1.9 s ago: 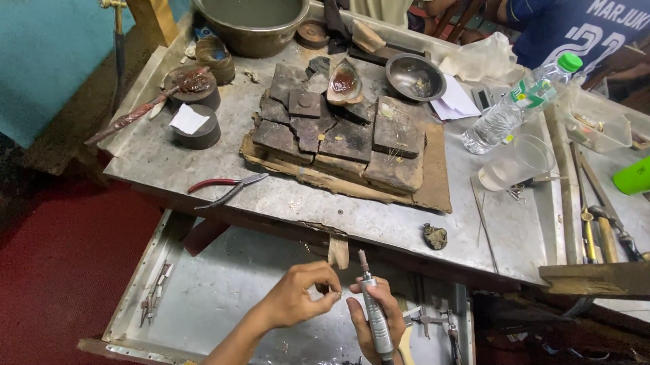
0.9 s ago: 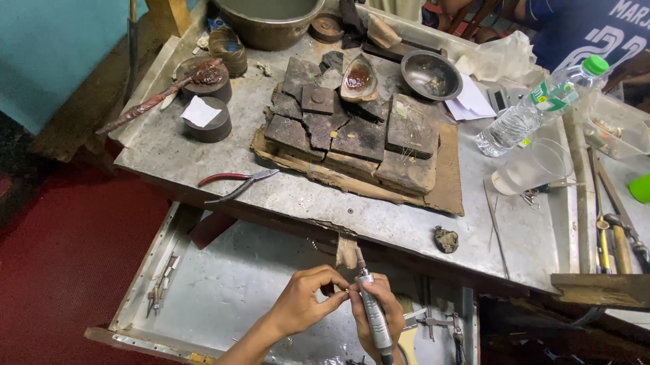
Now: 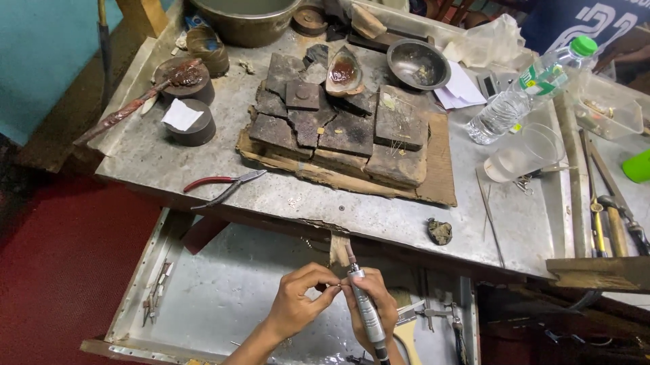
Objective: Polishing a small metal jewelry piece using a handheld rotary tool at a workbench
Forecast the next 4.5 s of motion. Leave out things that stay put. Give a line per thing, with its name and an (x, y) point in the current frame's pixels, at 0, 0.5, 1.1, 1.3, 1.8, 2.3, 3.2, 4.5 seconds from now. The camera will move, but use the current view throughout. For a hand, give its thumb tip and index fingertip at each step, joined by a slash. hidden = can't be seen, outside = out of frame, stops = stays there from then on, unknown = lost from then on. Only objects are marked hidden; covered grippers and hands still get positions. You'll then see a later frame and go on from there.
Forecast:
small metal jewelry piece: (340, 285) (327, 261) (329, 255) stops
left hand: (339, 288)/(339, 282) (326, 265)/(325, 262) (329, 256)/(328, 254) stops
right hand: (344, 288)/(353, 281) (361, 302)/(364, 284) (356, 295)/(362, 281) (351, 291)/(359, 275) (345, 289)/(355, 277) (340, 290)/(351, 279) stops

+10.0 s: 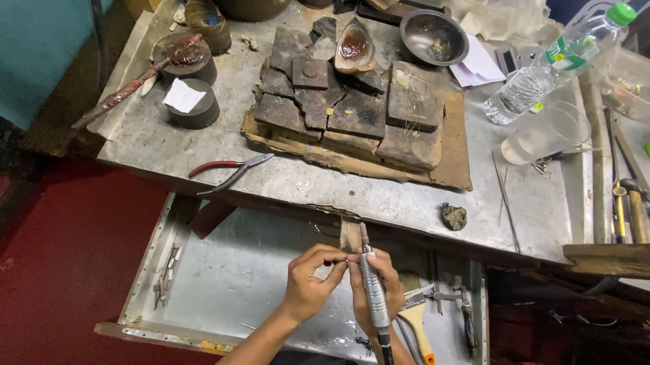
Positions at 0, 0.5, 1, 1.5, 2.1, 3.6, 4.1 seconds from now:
silver rotary tool handpiece: (374, 289) (372, 291) (338, 307) (355, 309) (375, 304) (390, 304) (393, 298)
small metal jewelry piece: (346, 261) (344, 263) hidden hidden (344, 282) hidden (354, 281)
left hand: (346, 263)/(347, 256) (344, 267)/(345, 263) (332, 331)/(331, 329) (344, 322)/(344, 319) (339, 281)/(340, 279) outside (351, 280)/(350, 279)
right hand: (352, 265)/(366, 258) (351, 268)/(362, 260) (323, 297)/(327, 279) (342, 302)/(358, 275) (348, 284)/(357, 277) (367, 288)/(378, 279) (367, 283)/(383, 271)

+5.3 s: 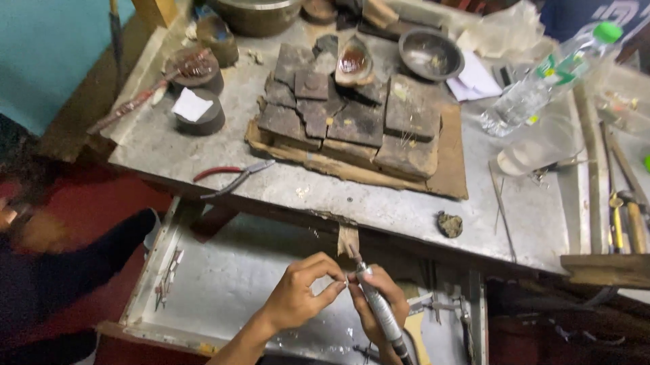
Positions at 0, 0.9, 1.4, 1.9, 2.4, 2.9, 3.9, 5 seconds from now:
silver rotary tool handpiece: (380, 307) (373, 290) (365, 299) (357, 302) (358, 301) (359, 300) (357, 299) (363, 299)
small metal jewelry piece: (345, 283) (335, 254) (338, 248) stops
left hand: (344, 283)/(343, 281) (335, 254)/(335, 255) (338, 244)/(336, 247) stops

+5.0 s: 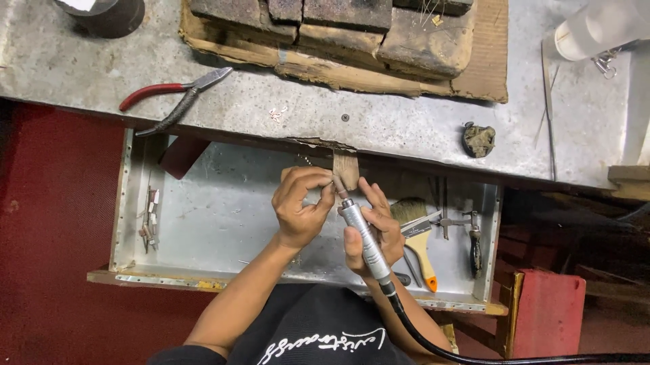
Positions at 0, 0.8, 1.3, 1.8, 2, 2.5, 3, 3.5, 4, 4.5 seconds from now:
silver rotary tool handpiece: (365, 239) (363, 236) (377, 248) (381, 242) (376, 235) (371, 235) (355, 228) stops
small metal jewelry piece: (332, 181) (330, 179) (337, 221) (345, 215) (341, 212) (331, 180) stops
left hand: (332, 178)/(330, 182) (329, 180)/(330, 182) (333, 223)/(332, 222) (341, 217)/(339, 211) (339, 215)/(339, 212) (330, 181)/(326, 182) stops
right hand: (345, 228)/(357, 213) (342, 225)/(360, 207) (345, 227)/(353, 221) (355, 218)/(363, 210) (350, 215)/(360, 209) (353, 228)/(368, 204) (334, 221)/(352, 200) stops

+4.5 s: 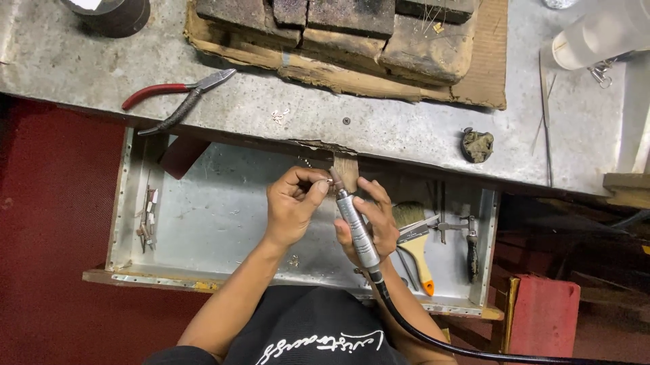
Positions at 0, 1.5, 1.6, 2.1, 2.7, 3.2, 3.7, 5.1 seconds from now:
silver rotary tool handpiece: (357, 230) (385, 230) (387, 228) (380, 228) (365, 237) (364, 233) (359, 237) (357, 234)
small metal jewelry piece: (330, 181) (343, 212) (347, 210) (335, 200) (334, 183) stops
left hand: (326, 182)/(324, 180) (337, 212)/(341, 205) (340, 213)/(343, 206) (334, 199)/(332, 198) (333, 183)/(330, 183) stops
right hand: (334, 223)/(353, 203) (349, 213)/(368, 204) (353, 209)/(374, 202) (349, 222)/(364, 200) (345, 228)/(360, 210) (344, 224)/(359, 205) (340, 227)/(356, 208) (338, 224)/(356, 205)

